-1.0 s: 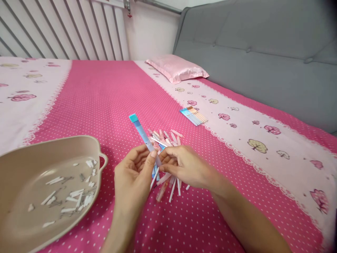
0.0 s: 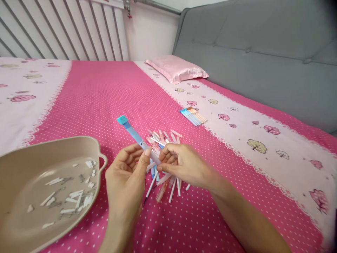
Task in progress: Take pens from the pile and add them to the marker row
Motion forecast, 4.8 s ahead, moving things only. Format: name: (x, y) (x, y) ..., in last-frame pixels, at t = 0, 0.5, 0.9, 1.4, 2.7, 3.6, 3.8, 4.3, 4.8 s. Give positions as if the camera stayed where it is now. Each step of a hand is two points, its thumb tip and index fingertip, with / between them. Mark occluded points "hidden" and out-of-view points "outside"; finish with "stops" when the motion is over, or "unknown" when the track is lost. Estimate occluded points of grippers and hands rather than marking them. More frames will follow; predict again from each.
blue pen with teal cap: (140, 141) (161, 117) (191, 108) (190, 114) (186, 116) stops
white pen refill with red tip: (189, 187) (189, 187) (189, 187) (189, 187) (189, 187) (189, 187) (189, 183) (189, 156) (188, 167)
left hand: (152, 150)/(144, 145) (154, 149)/(146, 145) (155, 150)/(150, 147) (155, 150)/(149, 147) (153, 151)/(148, 149) (142, 163)/(136, 160) (147, 170)/(138, 167) (146, 167)/(143, 170) (146, 158)/(146, 160)
right hand: (157, 169)/(160, 166) (172, 141)/(172, 138) (195, 125)/(195, 125) (196, 127)/(196, 126) (194, 125)/(196, 124) (200, 170)/(194, 169) (194, 168)/(189, 172) (202, 157)/(197, 160) (178, 136)/(179, 130)

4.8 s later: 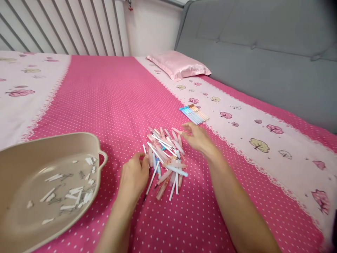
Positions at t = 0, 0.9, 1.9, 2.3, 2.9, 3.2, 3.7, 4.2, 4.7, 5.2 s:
light blue pen barrel: hidden hidden hidden (169, 140) (158, 148) (171, 162) (185, 176) (198, 189) (197, 192) (158, 156)
light blue pen barrel: (177, 171) (177, 171) (177, 171) (177, 171) (177, 171) (177, 171) (187, 178) (195, 181) (195, 184) (162, 162)
white pen refill with red tip: (191, 166) (189, 187) (189, 187) (189, 187) (189, 187) (189, 187) (189, 187) hidden hidden hidden
left hand: (147, 156)/(146, 157) (150, 149)/(148, 144) (150, 151)/(149, 148) (163, 150)/(158, 143) (162, 152)/(163, 145) (177, 167)/(174, 170) (181, 180)/(176, 184) (194, 191)/(184, 180) (183, 189)/(186, 186) (161, 165)/(161, 165)
right hand: (180, 134)/(181, 127) (168, 141)/(163, 135) (177, 157)/(172, 151) (170, 135)/(169, 130) (167, 151)/(166, 140) (181, 134)/(181, 128) (182, 133)/(182, 128) (183, 134)/(182, 129) (180, 136)/(181, 130) (181, 136)/(180, 131)

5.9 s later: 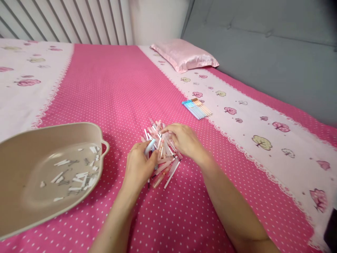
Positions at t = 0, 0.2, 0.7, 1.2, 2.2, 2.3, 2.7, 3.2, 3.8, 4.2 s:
light blue pen barrel: (150, 147) (148, 147) (146, 147) (144, 144) (159, 145) (161, 146) (163, 146) (158, 143) (133, 136) (122, 145)
white pen refill: hidden hidden (157, 139) (157, 136) (189, 109) (186, 110) (179, 113) (161, 127) (132, 126) (119, 132)
left hand: (155, 151)/(155, 150) (152, 150)/(153, 150) (153, 148)/(152, 147) (150, 143)/(153, 151) (166, 144)/(169, 143) (167, 145)/(170, 142) (168, 146)/(171, 144) (166, 144)/(167, 151) (140, 137)/(145, 134) (117, 135)/(129, 142)
right hand: (172, 134)/(160, 134) (167, 136)/(156, 136) (165, 133)/(159, 134) (163, 133)/(158, 128) (188, 114)/(206, 72) (186, 117)/(202, 73) (180, 120)/(189, 80) (167, 132)/(155, 110) (186, 123)/(175, 108) (177, 133)/(166, 129)

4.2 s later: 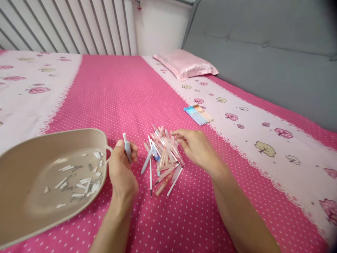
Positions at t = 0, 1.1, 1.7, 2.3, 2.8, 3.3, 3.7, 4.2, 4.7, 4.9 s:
light blue pen barrel: (128, 151) (127, 158) (128, 157) (129, 157) (134, 155) (138, 155) (143, 155) (151, 156) (158, 158) (158, 158)
white pen refill: (125, 138) hidden hidden hidden hidden (135, 145) (143, 147) (153, 146) (163, 149) (162, 149)
blue pen cap: hidden hidden hidden (154, 150) (156, 140) (162, 142) (165, 138) (172, 132) (173, 134) (172, 135)
left hand: (124, 141)/(134, 148) (127, 140)/(130, 167) (127, 140)/(130, 167) (128, 139)/(131, 167) (130, 136)/(139, 161) (161, 145)/(154, 138) (167, 148)/(164, 143) (169, 153)/(167, 149) (170, 155)/(171, 158) (170, 155)/(172, 158)
right hand: (180, 139)/(169, 135) (182, 145)/(178, 148) (153, 156)/(154, 152) (159, 155)/(157, 151) (162, 145)/(158, 141) (172, 142)/(162, 141) (163, 140)/(162, 134) (167, 136)/(164, 132) (170, 137)/(163, 128) (169, 139)/(162, 130)

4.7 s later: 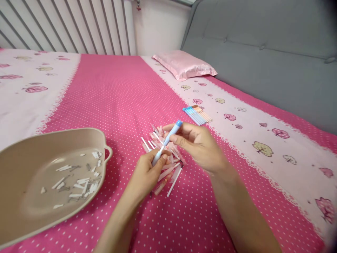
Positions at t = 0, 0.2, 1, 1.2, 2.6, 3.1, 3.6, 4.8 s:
light blue pen barrel: (157, 157) (157, 157) (158, 157) (159, 156) (163, 152) (164, 161) (167, 170) (168, 166)
blue pen cap: (173, 133) (171, 134) (167, 138) (166, 138) (170, 134) (171, 134) (169, 136) (166, 136)
left hand: (169, 155)/(170, 158) (169, 155)/(171, 158) (170, 157)/(169, 161) (170, 156)/(170, 161) (169, 152)/(172, 157) (169, 153)/(173, 167) (176, 156)/(176, 156) (172, 155)/(179, 154)
right hand: (170, 136)/(162, 127) (168, 139)/(161, 130) (164, 143)/(156, 135) (164, 143)/(156, 135) (163, 145)/(164, 136) (168, 143)/(163, 129) (161, 149)/(163, 133) (166, 148)/(157, 133)

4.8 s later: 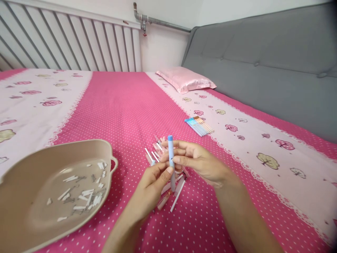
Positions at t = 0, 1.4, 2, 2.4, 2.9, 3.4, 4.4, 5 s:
light blue pen barrel: (173, 179) (174, 183) (171, 186) (168, 185) (170, 177) (168, 175) (146, 160) (148, 161)
blue pen cap: (171, 148) (172, 152) (169, 155) (168, 153) (174, 147) (169, 148) (136, 139) (138, 138)
left hand: (176, 167)/(184, 166) (181, 173)/(184, 175) (182, 178)/(173, 181) (180, 176)/(169, 178) (177, 166)/(181, 162) (176, 170)/(178, 166) (151, 153)/(147, 152) (153, 154)/(149, 152)
right hand: (171, 160)/(162, 145) (168, 166)/(158, 157) (163, 173)/(154, 159) (159, 170)/(154, 155) (167, 161)/(161, 147) (160, 164)/(158, 149) (167, 159)/(161, 158) (179, 168)/(180, 174)

